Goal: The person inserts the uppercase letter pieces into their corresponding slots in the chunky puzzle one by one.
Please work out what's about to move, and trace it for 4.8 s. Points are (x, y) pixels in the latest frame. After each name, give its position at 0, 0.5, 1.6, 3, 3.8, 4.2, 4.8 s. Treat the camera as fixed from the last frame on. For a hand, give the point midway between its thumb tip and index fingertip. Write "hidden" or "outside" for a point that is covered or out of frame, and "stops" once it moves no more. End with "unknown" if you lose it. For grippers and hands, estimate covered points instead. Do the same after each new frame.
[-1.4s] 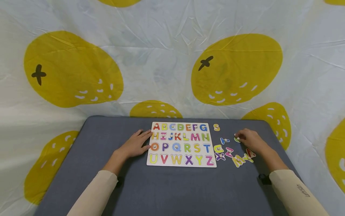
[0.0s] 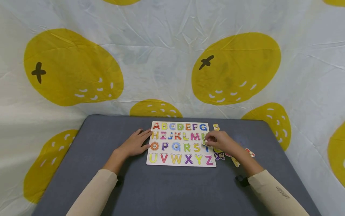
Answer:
green letter R piece: (206, 143) (195, 145) (187, 146) stops
right hand: (209, 143) (198, 145) (189, 148) (221, 128) (220, 127) (221, 127) (219, 131)

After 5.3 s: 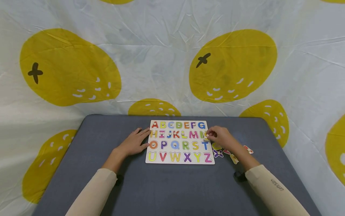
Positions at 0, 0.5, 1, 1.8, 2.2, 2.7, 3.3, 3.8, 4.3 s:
yellow letter S piece: (208, 136) (199, 143) (195, 145) stops
blue letter T piece: (222, 138) (222, 138) (222, 138) (222, 138) (222, 138) (222, 138) (221, 137) (217, 137) (210, 142)
right hand: (211, 137) (203, 143) (199, 146) (204, 144) (216, 141) (225, 138) (226, 138) (222, 140) (215, 144)

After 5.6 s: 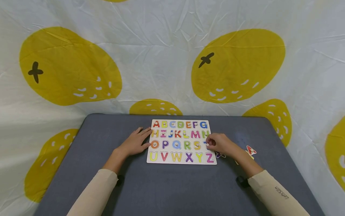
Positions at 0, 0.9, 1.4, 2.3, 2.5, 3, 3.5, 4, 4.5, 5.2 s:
yellow letter U piece: hidden (218, 146) (217, 146) (201, 145) (195, 145) (173, 149) (157, 154) (153, 156) stops
right hand: (211, 147) (225, 146) (222, 147) (206, 146) (199, 146) (174, 150) (159, 155) (155, 157) (158, 156) (191, 148)

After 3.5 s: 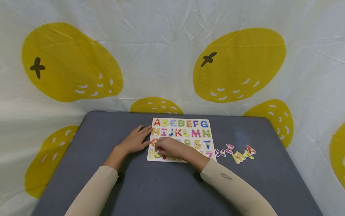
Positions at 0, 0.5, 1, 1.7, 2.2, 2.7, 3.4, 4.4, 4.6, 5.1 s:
red letter V piece: (251, 151) (251, 151) (251, 151) (251, 151) hidden hidden (251, 150) (227, 145) (219, 145) (198, 148)
right hand: (160, 153) (156, 155) (158, 154) (191, 147) (223, 144) (245, 146) (254, 152) (230, 146) (222, 146) (200, 150)

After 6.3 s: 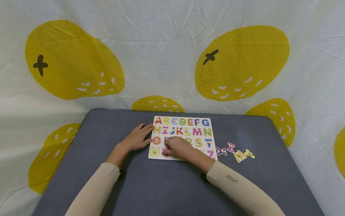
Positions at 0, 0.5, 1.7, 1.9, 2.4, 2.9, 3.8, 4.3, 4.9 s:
yellow-orange letter W piece: (240, 156) (240, 156) (240, 156) (240, 156) (240, 157) (239, 157) (221, 152) (204, 152) (186, 153)
right hand: (169, 153) (167, 154) (212, 144) (225, 146) (242, 156) (242, 157) (226, 151) (209, 152) (192, 155)

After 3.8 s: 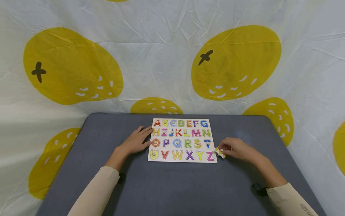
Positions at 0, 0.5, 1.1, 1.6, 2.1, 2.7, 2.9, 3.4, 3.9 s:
yellow-orange letter W piece: (220, 152) (203, 152) (185, 155) (176, 155) stops
right hand: (225, 152) (208, 153) (191, 156) (182, 158) (180, 158) (187, 154) (194, 151) (218, 145) (224, 152)

